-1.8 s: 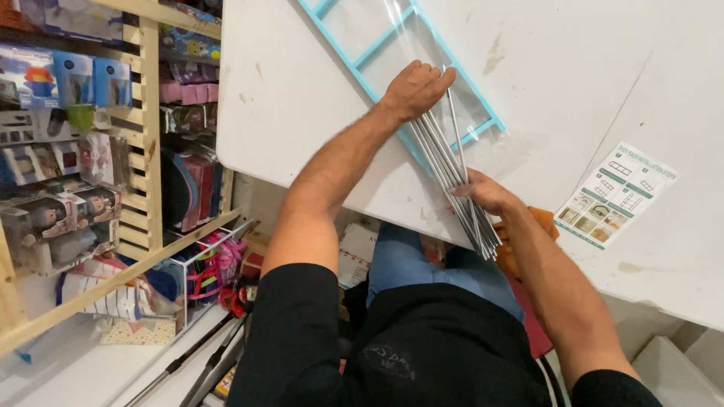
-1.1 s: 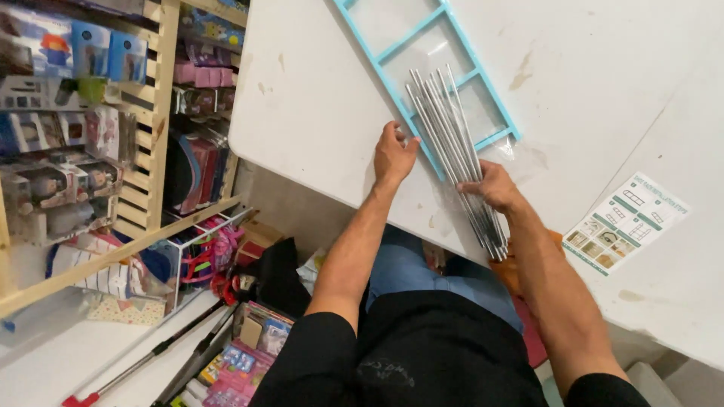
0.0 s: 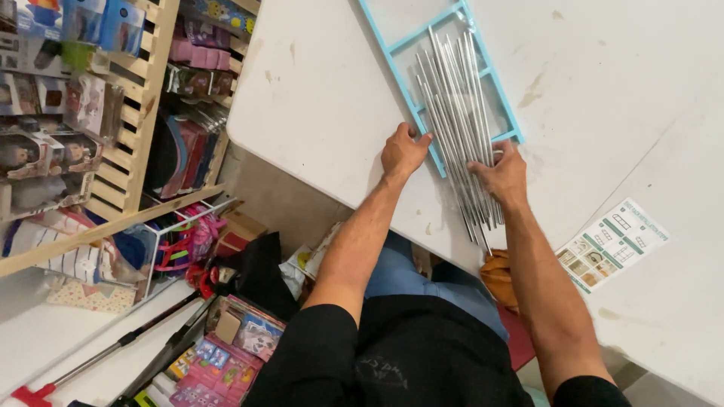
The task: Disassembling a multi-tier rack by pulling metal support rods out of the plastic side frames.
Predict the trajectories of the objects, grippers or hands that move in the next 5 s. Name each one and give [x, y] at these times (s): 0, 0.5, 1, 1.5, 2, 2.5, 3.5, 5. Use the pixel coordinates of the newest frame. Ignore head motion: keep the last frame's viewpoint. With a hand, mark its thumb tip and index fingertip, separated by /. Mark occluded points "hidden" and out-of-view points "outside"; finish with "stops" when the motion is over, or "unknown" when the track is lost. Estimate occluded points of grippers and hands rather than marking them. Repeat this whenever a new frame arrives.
bundle of metal rods: [459, 133] [460, 123] [459, 124] [456, 115] [462, 130] [464, 139] [464, 131] [469, 131]
left hand: [431, 138]/[415, 137] [432, 137]/[415, 138] [430, 136]/[415, 138] [431, 136]/[415, 138] [429, 140]/[417, 138] [430, 140]/[414, 139] [418, 109]/[410, 93] [439, 123]/[434, 104]
right hand: [467, 169]/[488, 154] [481, 167]/[496, 152] [500, 166]/[510, 152] [445, 162]/[473, 125] [471, 188]/[487, 181] [491, 198]/[497, 195] [469, 173]/[475, 183] [470, 209]/[481, 203]

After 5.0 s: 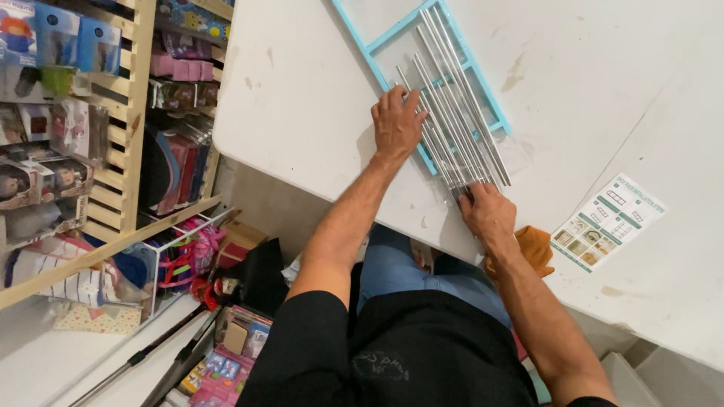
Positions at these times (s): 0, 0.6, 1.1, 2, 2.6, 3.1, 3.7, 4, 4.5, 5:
bundle of metal rods: [452, 119] [451, 121] [452, 122] [452, 132] [457, 136] [457, 142] [457, 136] stops
left hand: [422, 113]/[415, 95] [412, 116]/[428, 98] [422, 121]/[436, 105] [415, 128]/[431, 105] [420, 129]/[452, 91] [421, 125]/[447, 79] [421, 112]/[426, 67] [394, 119]/[380, 88] [448, 148]/[456, 116] [446, 141]/[446, 110]
right hand: [461, 197]/[472, 190] [464, 187]/[461, 169] [462, 188]/[466, 171] [484, 171]/[495, 167] [506, 172]/[510, 177] [531, 187]/[532, 183] [509, 167]/[529, 157] [507, 187]/[512, 185] [478, 212]/[489, 208] [488, 211]/[489, 208]

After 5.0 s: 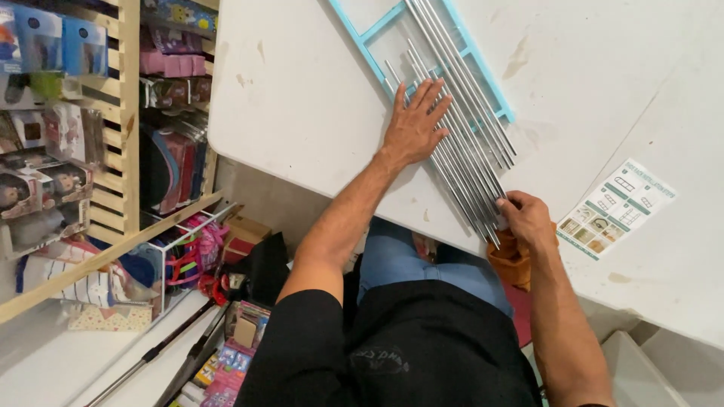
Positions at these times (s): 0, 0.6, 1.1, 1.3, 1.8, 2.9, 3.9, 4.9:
bundle of metal rods: [459, 122] [456, 121] [457, 121] [455, 122] [452, 117] [447, 112] [445, 110] [445, 101]
left hand: [452, 132]/[451, 100] [446, 129]/[443, 94] [444, 132]/[443, 94] [442, 131]/[440, 94] [436, 131]/[430, 97] [414, 135]/[390, 107] [418, 131]/[398, 116] [414, 130]/[400, 121]
right hand: [496, 203]/[498, 199] [497, 192]/[496, 194] [487, 179]/[492, 171] [486, 179]/[492, 172] [486, 180]/[496, 172] [472, 197]/[484, 189] [470, 178]/[469, 178] [485, 217]/[483, 208]

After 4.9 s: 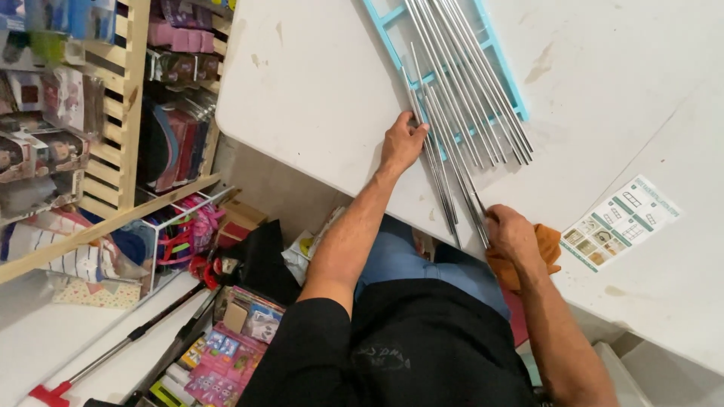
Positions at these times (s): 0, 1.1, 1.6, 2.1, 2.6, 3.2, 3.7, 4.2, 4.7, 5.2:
bundle of metal rods: [462, 99] [456, 93] [460, 92] [452, 81] stops
right hand: [487, 219]/[486, 210] [467, 181]/[475, 175] [460, 170]/[471, 163] [459, 207]/[463, 195] [469, 195]/[467, 182] [462, 184]/[468, 176] [463, 197]/[475, 192] [468, 205]/[472, 198] [453, 218]/[462, 213] [466, 206]/[473, 196]

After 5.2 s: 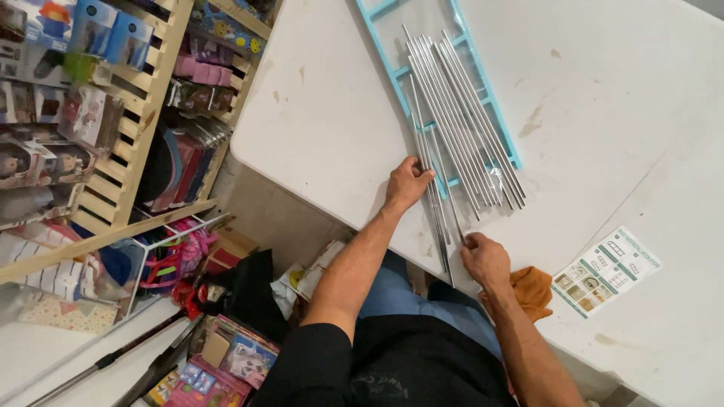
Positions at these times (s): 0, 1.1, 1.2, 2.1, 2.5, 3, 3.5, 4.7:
left hand: [432, 173]/[421, 164] [432, 173]/[421, 165] [433, 174]/[421, 165] [436, 172]/[422, 172] [430, 159]/[423, 168] [428, 148]/[424, 164] [428, 152]/[423, 164] [434, 163]/[422, 165]
right hand: [461, 245]/[467, 236] [455, 221]/[460, 225] [453, 218]/[459, 219] [459, 224]/[459, 226] [465, 233]/[467, 234] [455, 243]/[464, 232] [458, 238]/[467, 222] [459, 236]/[464, 226]

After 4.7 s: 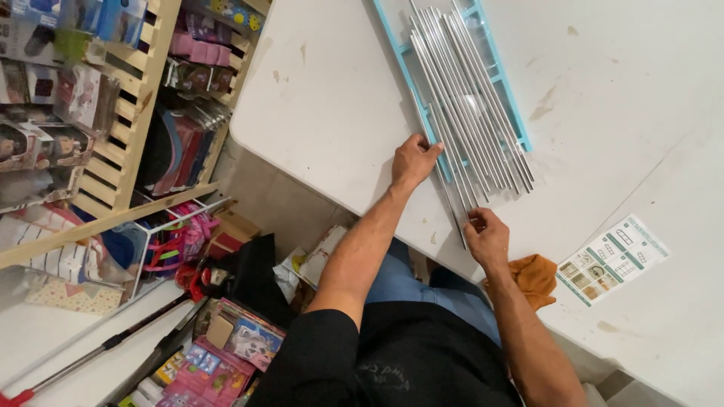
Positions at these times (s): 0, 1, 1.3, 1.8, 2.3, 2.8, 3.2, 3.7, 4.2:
single metal rod: [445, 187] [442, 181] [441, 176] [437, 160] [433, 152] [433, 153] [438, 160] [446, 168] [439, 140]
left hand: [442, 147]/[429, 149] [432, 145]/[429, 148] [431, 144]/[429, 149] [435, 146]/[430, 150] [434, 148]/[430, 151] [431, 148]/[429, 149] [427, 149]/[428, 147] stops
right hand: [466, 223]/[470, 213] [475, 215]/[474, 207] [466, 203]/[468, 194] [467, 214]/[469, 208] [463, 192]/[464, 188] [456, 201]/[467, 200] [460, 223]/[464, 221] [466, 234]/[468, 231] [462, 211]/[464, 206]

